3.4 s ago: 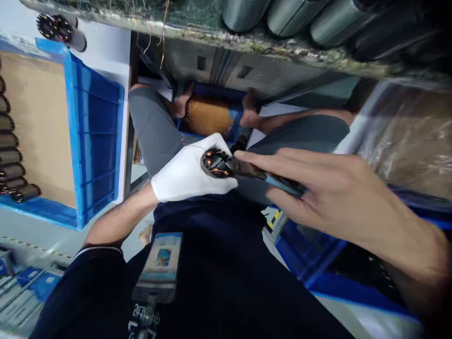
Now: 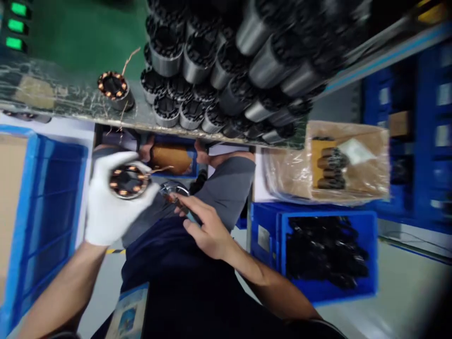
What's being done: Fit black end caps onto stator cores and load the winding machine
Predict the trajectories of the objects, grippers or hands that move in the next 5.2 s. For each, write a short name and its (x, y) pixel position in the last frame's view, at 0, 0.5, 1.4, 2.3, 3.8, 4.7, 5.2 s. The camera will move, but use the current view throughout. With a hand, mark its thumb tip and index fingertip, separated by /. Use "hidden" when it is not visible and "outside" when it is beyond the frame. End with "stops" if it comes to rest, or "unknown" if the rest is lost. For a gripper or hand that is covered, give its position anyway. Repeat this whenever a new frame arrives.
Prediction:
teal-handled wire cutters: (182, 206) (182, 207) (169, 193) (201, 209) (205, 191) hidden hidden
copper-wound stator: (129, 181) (138, 205) (149, 190) (171, 201) (185, 195) (162, 220) outside
left hand: (156, 184)/(132, 152) (171, 205)/(151, 183) (165, 192)/(156, 175) (188, 221)/(184, 200) (196, 205)/(192, 197) (159, 224)/(168, 219) outside
right hand: (185, 223)/(171, 195) (178, 219)/(162, 194) (158, 185)/(158, 193) (211, 210)/(180, 194) (206, 199)/(185, 182) unknown

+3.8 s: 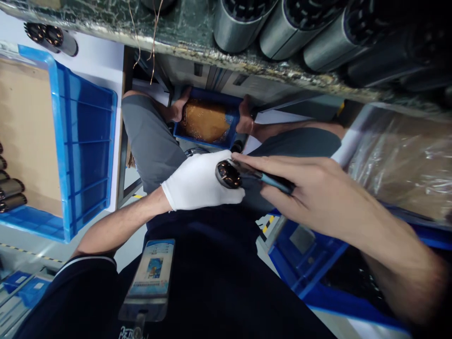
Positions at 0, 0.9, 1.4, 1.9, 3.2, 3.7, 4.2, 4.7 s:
teal-handled wire cutters: (263, 176) hidden hidden hidden (215, 192) (209, 171) (242, 181) (252, 210)
copper-wound stator: (228, 174) (193, 201) outside outside hidden hidden hidden hidden
copper-wound stator: (158, 5) (158, 5) (158, 5) (158, 5) hidden (193, 170) (201, 185) (207, 184)
left hand: (240, 190)/(235, 177) (189, 202)/(199, 198) (16, 179)/(7, 181) (23, 146)/outside unknown

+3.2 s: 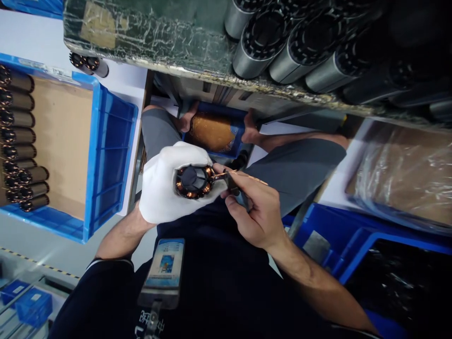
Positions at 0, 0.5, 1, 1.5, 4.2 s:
teal-handled wire cutters: (237, 190) (226, 174) (261, 181) (271, 207) (117, 183)
copper-wound stator: hidden (211, 174) (220, 187) (225, 185) (30, 165)
right hand: (226, 197)/(213, 172) (218, 163)/(210, 172) (222, 210)/(229, 182) (273, 208)/(242, 181) (120, 196)/(100, 159)

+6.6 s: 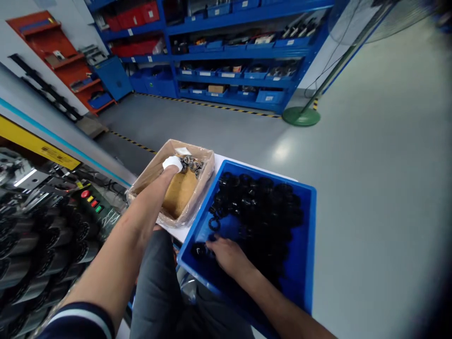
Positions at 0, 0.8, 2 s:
pair of steel stator cores: (185, 164) (163, 290) (145, 333)
handful of black end caps: (211, 245) (211, 253) outside
left hand: (188, 154)/(184, 156) (130, 285)/(154, 267) outside/(127, 304)
right hand: (211, 250)/(206, 247) (196, 250)/(205, 255) outside

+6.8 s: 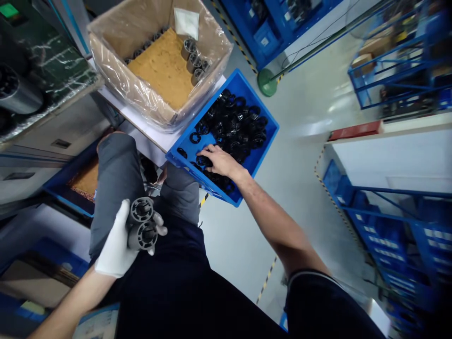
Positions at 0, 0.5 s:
left hand: (132, 202)/(153, 205) (121, 203)/(142, 200)
right hand: (207, 168)/(198, 157) (200, 166)/(203, 143)

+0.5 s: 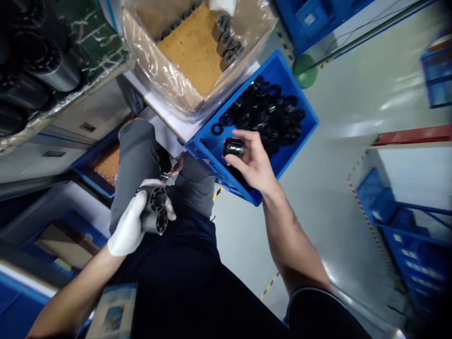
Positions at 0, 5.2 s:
left hand: (144, 186)/(161, 187) (208, 36)/(205, 13)
right hand: (223, 158)/(229, 134) (217, 131)/(221, 117)

